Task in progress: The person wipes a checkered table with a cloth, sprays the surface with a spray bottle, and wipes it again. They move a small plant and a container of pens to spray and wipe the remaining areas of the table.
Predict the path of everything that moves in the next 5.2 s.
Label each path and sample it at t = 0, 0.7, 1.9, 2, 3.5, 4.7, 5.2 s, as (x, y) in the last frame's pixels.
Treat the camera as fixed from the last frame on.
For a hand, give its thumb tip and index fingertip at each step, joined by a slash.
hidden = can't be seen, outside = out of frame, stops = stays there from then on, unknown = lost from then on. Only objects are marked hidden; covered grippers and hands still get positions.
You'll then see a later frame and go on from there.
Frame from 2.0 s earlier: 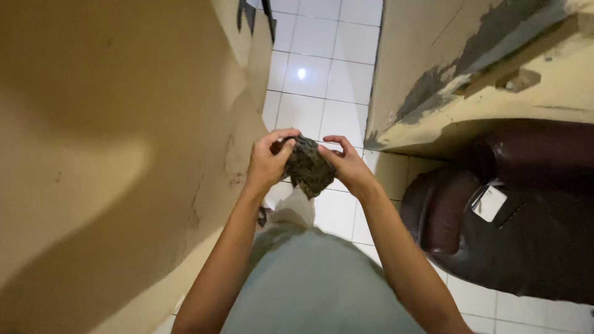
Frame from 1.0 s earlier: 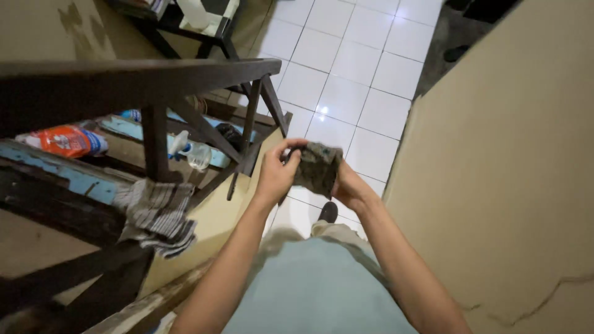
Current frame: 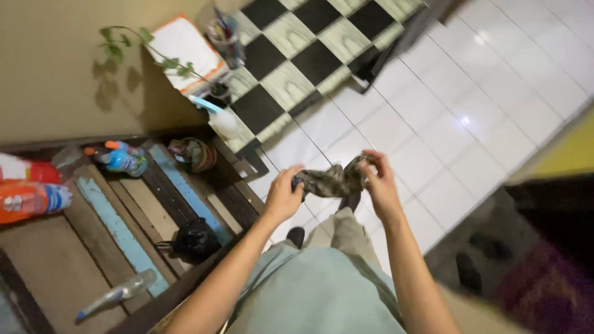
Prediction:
dark patterned cloth: (329, 181) (331, 99) (294, 62) (295, 62) (270, 70) (282, 64) (282, 64)
white spray bottle with blue trigger head: (219, 118) (219, 118) (219, 118) (219, 118) (229, 120) (248, 105) (261, 118)
left hand: (302, 183)/(303, 165) (301, 97)/(300, 90) (237, 136)/(222, 135) (243, 133)/(215, 129) (244, 119)/(222, 108) (261, 121)/(245, 117) (238, 126)/(234, 130)
right hand: (362, 165)/(363, 154) (353, 104)/(347, 103) (272, 84)/(282, 63) (271, 78)/(281, 59) (274, 83)/(267, 70) (238, 112)/(234, 91) (230, 92)/(240, 107)

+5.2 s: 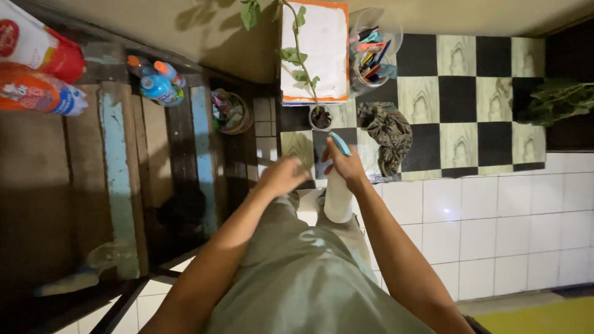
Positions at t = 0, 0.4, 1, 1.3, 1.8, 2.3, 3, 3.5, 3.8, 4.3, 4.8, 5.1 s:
white spray bottle with blue trigger head: (339, 186) (338, 179) (340, 182) (340, 182) (337, 181) (339, 182) (355, 184) (394, 170) (411, 168) (413, 171) (425, 202) (441, 234)
left hand: (310, 175)/(301, 169) (307, 155)/(300, 152) (312, 151)/(305, 144) (313, 149)/(307, 141) (311, 153)/(305, 143) (308, 156)/(301, 150) (341, 199)/(350, 165) (376, 190)/(391, 161) (395, 183)/(418, 166) (422, 179)/(419, 184) (439, 203)/(425, 212) (450, 230)/(440, 229)
right hand: (329, 138)/(324, 155) (324, 130)/(322, 148) (326, 134)/(325, 148) (330, 132)/(328, 146) (328, 132)/(326, 150) (330, 129)/(329, 143) (362, 147)/(352, 152) (394, 182)/(408, 136) (465, 152)/(445, 137) (477, 168)/(466, 166) (491, 192)/(481, 190) (512, 223)/(498, 222)

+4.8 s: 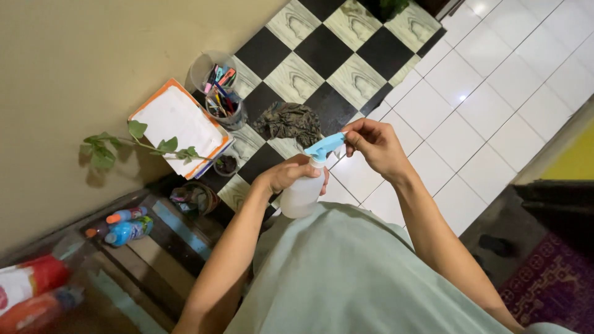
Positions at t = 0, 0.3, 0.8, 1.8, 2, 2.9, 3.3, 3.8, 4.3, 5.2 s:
white spray bottle with blue trigger head: (305, 183) (338, 192) (382, 199) (384, 220) (379, 226) (333, 194) (337, 196) (343, 229) (347, 239) (335, 246)
left hand: (318, 173)/(323, 183) (351, 181)/(352, 181) (398, 180)/(397, 178) (402, 209)/(396, 186) (395, 211)/(385, 189) (320, 160)/(327, 156) (324, 164)/(317, 144) (347, 180)/(353, 181) (352, 271)/(343, 199) (341, 266)/(322, 218)
right hand: (347, 132)/(342, 135) (382, 141)/(376, 147) (422, 147)/(404, 145) (401, 199)/(394, 184) (394, 202)/(385, 188) (343, 175)/(359, 154) (347, 179)/(344, 157) (365, 205)/(334, 195) (367, 224)/(355, 204) (348, 227)/(341, 219)

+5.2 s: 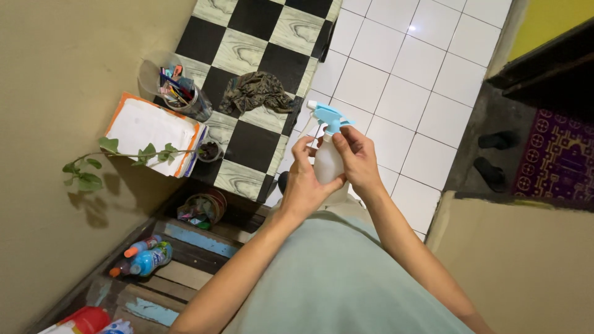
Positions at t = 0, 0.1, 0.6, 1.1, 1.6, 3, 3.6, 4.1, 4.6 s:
left hand: (344, 177)/(309, 140) (343, 178)/(304, 141) (342, 181)/(304, 121) (343, 182)/(292, 122) (343, 181)/(296, 130) stops
right hand: (334, 134)/(326, 134) (335, 133)/(325, 133) (324, 139)/(320, 138) (329, 145)/(329, 138) (327, 143)/(318, 141) (323, 139)/(320, 138) (323, 143)/(317, 134) (317, 146)/(324, 135) (319, 145)/(323, 135)

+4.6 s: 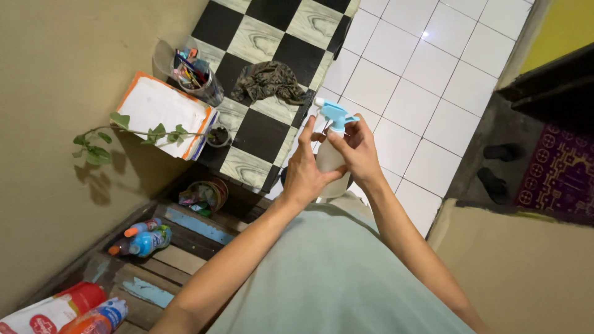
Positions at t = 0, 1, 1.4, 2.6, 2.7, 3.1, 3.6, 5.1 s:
white spray bottle with blue trigger head: (332, 155) (332, 157) (331, 159) (351, 135) (358, 125) (416, 105) (447, 91) outside
left hand: (348, 169)/(308, 115) (346, 174)/(315, 118) (345, 173)/(313, 119) (357, 162)/(336, 104) (364, 155)/(342, 95) (398, 68)/(402, 47) (434, 42)/(430, 41) outside
right hand: (332, 134)/(336, 125) (333, 136)/(333, 129) (342, 132)/(328, 133) (346, 103)/(338, 98) (360, 89)/(343, 93) (420, 62)/(393, 81) (426, 54)/(413, 71) outside

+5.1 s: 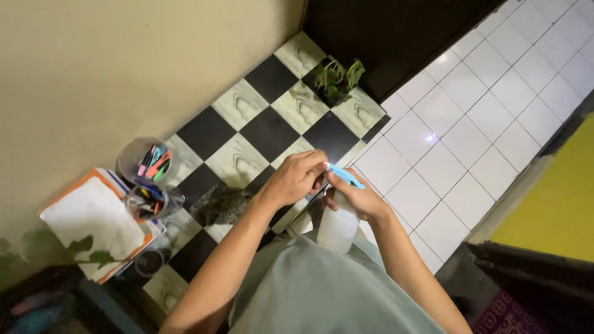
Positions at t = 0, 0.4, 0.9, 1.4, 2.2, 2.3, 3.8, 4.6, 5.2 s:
white spray bottle with blue trigger head: (340, 215) (353, 179) (360, 134) (358, 134) (366, 135) (367, 134) (405, 138) (401, 126) (391, 126)
left hand: (327, 161)/(323, 167) (334, 130)/(329, 134) (340, 124)/(336, 124) (336, 117)/(331, 119) (333, 121)/(329, 121) (333, 120)/(329, 121) (326, 88)/(319, 79) (329, 90)/(321, 80) (330, 85)/(328, 88)
right hand: (329, 172)/(319, 186) (338, 136)/(330, 152) (345, 92)/(349, 107) (343, 93)/(345, 108) (353, 93)/(353, 111) (354, 91)/(354, 110) (387, 98)/(388, 118) (374, 95)/(375, 111) (368, 88)/(366, 106)

